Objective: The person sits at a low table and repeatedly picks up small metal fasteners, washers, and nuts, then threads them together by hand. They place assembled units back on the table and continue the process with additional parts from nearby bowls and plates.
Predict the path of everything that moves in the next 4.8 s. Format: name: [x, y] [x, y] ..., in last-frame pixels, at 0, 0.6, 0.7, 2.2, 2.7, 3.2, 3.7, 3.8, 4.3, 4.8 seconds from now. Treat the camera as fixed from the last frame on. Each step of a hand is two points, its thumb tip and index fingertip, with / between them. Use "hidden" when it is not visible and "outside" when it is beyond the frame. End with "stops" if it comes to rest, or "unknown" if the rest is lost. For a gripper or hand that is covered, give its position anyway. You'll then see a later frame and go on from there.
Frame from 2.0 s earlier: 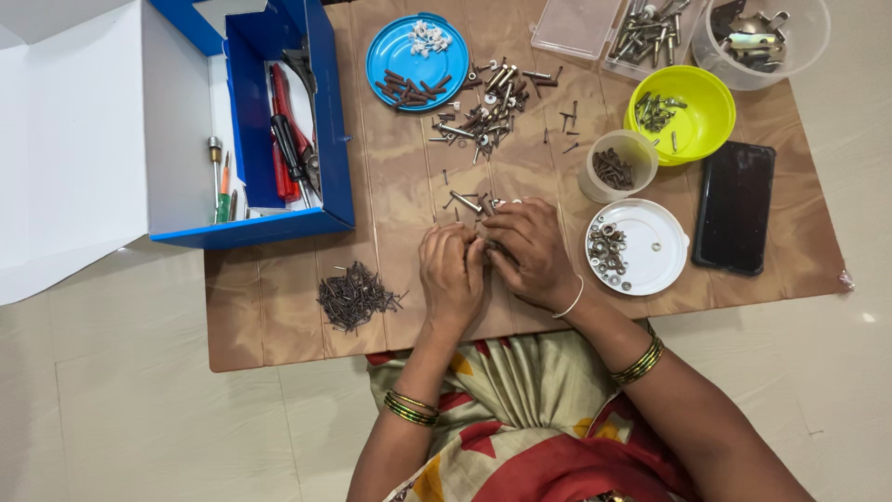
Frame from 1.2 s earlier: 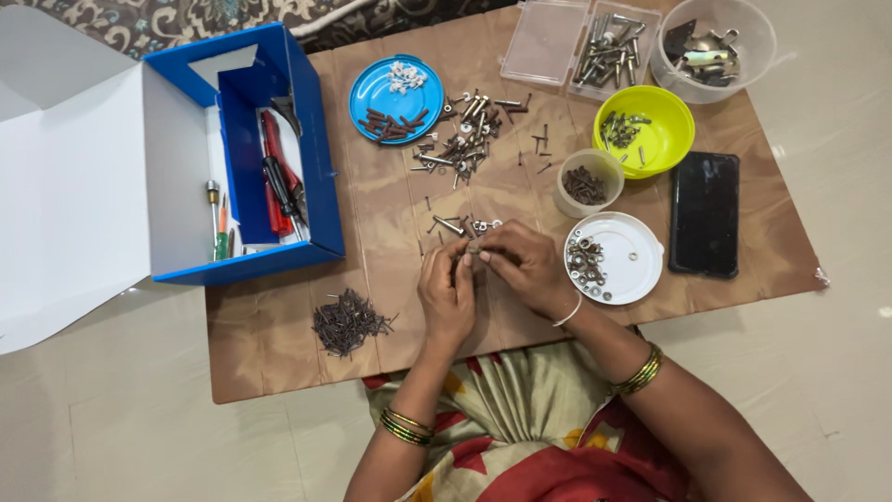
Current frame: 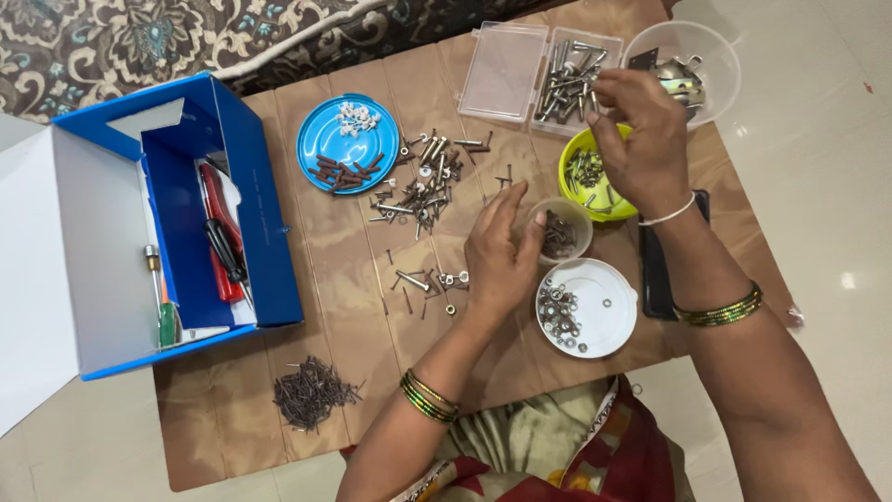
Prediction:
left hand: [538, 215]/[521, 184] [423, 303]/[415, 274] [401, 314]/[393, 287] [397, 337]/[388, 314] [431, 351]/[426, 328] [525, 351]/[526, 321] [451, 333]/[448, 307] [420, 321]/[415, 296] [373, 324]/[365, 299] [371, 326]/[362, 300]
right hand: [593, 114]/[591, 88] [436, 302]/[426, 283] [422, 314]/[411, 297] [431, 325]/[431, 319] [456, 339]/[452, 330] [544, 321]/[546, 316] [481, 333]/[479, 323] [449, 332]/[447, 321] [403, 304]/[406, 289] [427, 292]/[431, 289]

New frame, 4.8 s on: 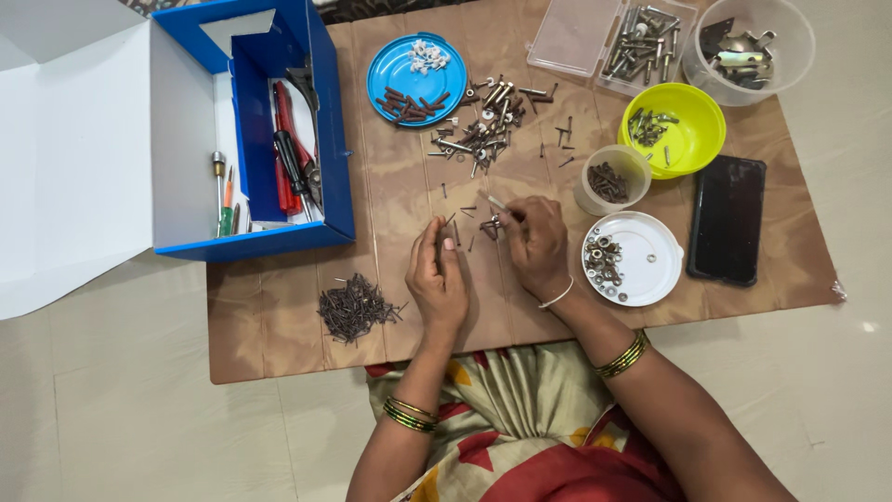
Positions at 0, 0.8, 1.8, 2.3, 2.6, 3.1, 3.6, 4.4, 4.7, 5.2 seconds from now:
long silver bolt: [495, 204] [467, 247] [482, 260] [532, 254] [531, 255] [533, 254] stops
left hand: [445, 241]/[438, 218] [456, 241]/[461, 245] [502, 256]/[502, 252] [547, 258]/[544, 246] stops
right hand: [501, 217]/[506, 214] [490, 249]/[489, 236] [579, 251]/[573, 239] [598, 264]/[597, 250] [602, 264]/[601, 253] [607, 263]/[602, 252] [608, 255]/[604, 248] [595, 245]/[598, 242] [608, 250]/[605, 243] [607, 251]/[603, 244]

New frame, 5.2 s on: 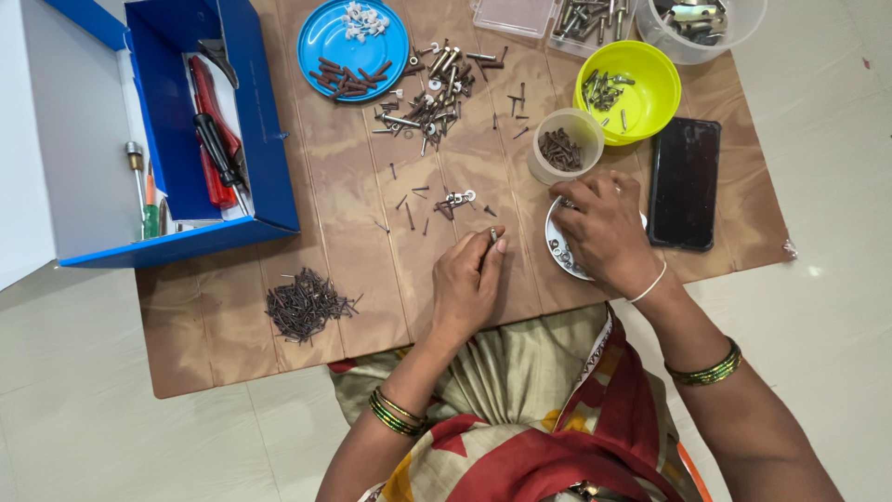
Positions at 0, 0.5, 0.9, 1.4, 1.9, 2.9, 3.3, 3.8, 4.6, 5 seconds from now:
long silver bolt: [493, 234] [455, 232] [441, 235] [447, 238] stops
small metal nut: hidden [480, 234] [456, 237] [459, 237] [463, 237] [451, 228] stops
left hand: [500, 242]/[500, 228] [465, 240]/[479, 237] [450, 243]/[458, 248] [458, 243]/[460, 259] [456, 246]/[469, 242] [452, 249]/[461, 238] [451, 249]/[457, 240] [447, 246]/[456, 234] [443, 242]/[451, 232] [446, 241]/[453, 228]
right hand: [561, 228]/[556, 221] [489, 231]/[484, 230] [462, 239]/[462, 233] [469, 255]/[464, 243] [475, 240]/[471, 232] [463, 232]/[460, 225] stops

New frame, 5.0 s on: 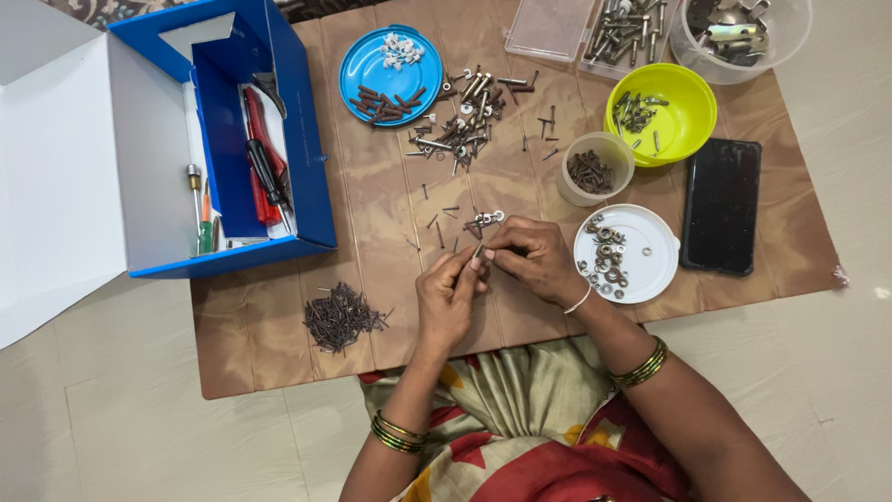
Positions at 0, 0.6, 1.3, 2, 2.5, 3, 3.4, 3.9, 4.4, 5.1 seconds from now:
long silver bolt: [478, 251] [474, 247] [474, 247] [475, 247] [469, 246] [459, 248] stops
left hand: [475, 261]/[483, 247] [469, 257]/[479, 246] [470, 256]/[477, 243] [471, 257]/[478, 242] [464, 253]/[476, 246] [466, 248]/[468, 251] [469, 250]/[473, 260] [466, 254]/[471, 258] stops

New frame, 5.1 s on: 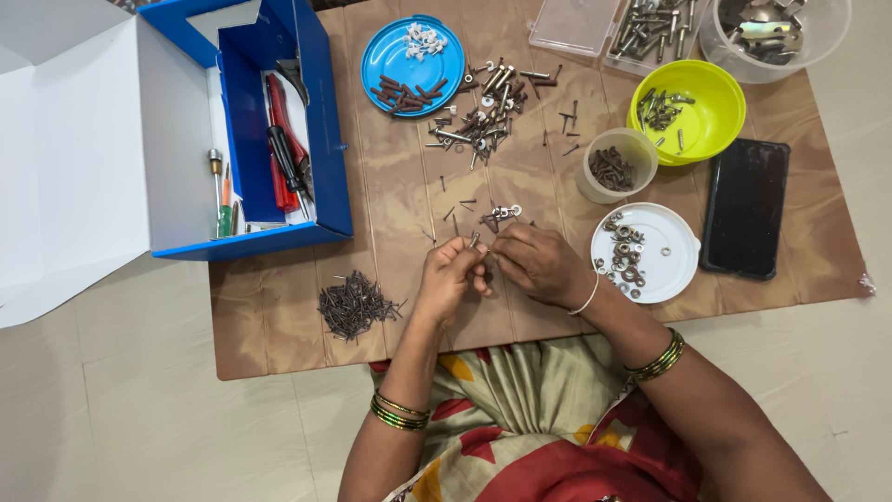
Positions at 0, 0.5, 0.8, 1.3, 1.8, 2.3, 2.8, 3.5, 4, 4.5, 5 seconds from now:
long silver bolt: [474, 241] [473, 242] [477, 242] [480, 244] [484, 244] [486, 243] [486, 243] [493, 247] [512, 258] [507, 256] [513, 249]
left hand: [482, 246]/[482, 255] [477, 250]/[482, 254] [479, 250]/[486, 256] [483, 253]/[494, 241] [489, 252]/[500, 241] [488, 253]/[501, 243] [490, 254]/[501, 241] [493, 257]/[499, 231] [504, 267]/[508, 244] [509, 260]/[510, 250] [507, 252]/[509, 245]
right hand: [500, 261]/[495, 247] [495, 260]/[493, 250] [494, 259]/[497, 253] [503, 241]/[504, 238] [502, 240]/[504, 238] [501, 239]/[504, 238] [500, 238]/[502, 236] [498, 244]/[499, 238] [518, 265]/[517, 245] stops

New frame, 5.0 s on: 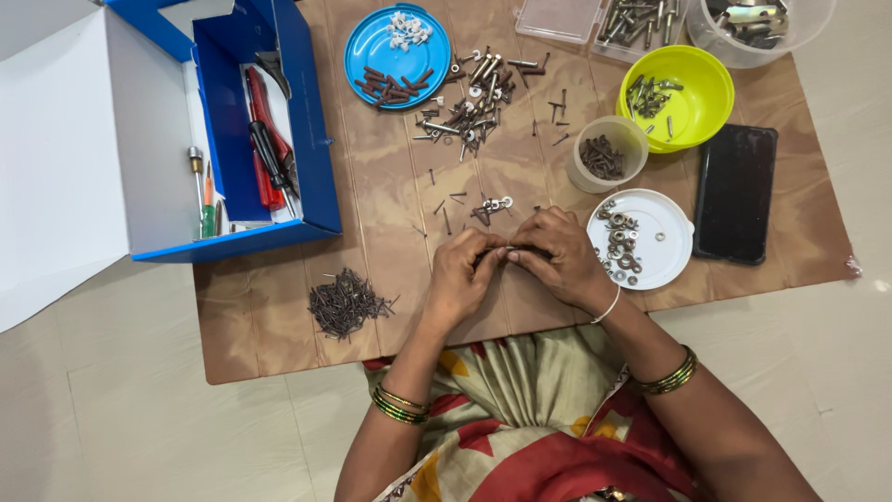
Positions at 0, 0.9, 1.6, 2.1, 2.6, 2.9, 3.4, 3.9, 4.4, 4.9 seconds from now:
left hand: [499, 251]/[501, 244] [494, 249]/[497, 242] [501, 245]/[503, 239] [487, 235]/[489, 231] [491, 239]/[491, 235] [490, 238]/[490, 236] [499, 253]/[500, 241] stops
right hand: [512, 257]/[512, 244] [511, 254]/[511, 241] [515, 251]/[518, 242] [516, 249]/[517, 225] [511, 251]/[516, 232] [511, 245]/[514, 233] [515, 244]/[514, 232] [518, 246]/[518, 232] [523, 241]/[529, 239] [522, 248]/[527, 246]

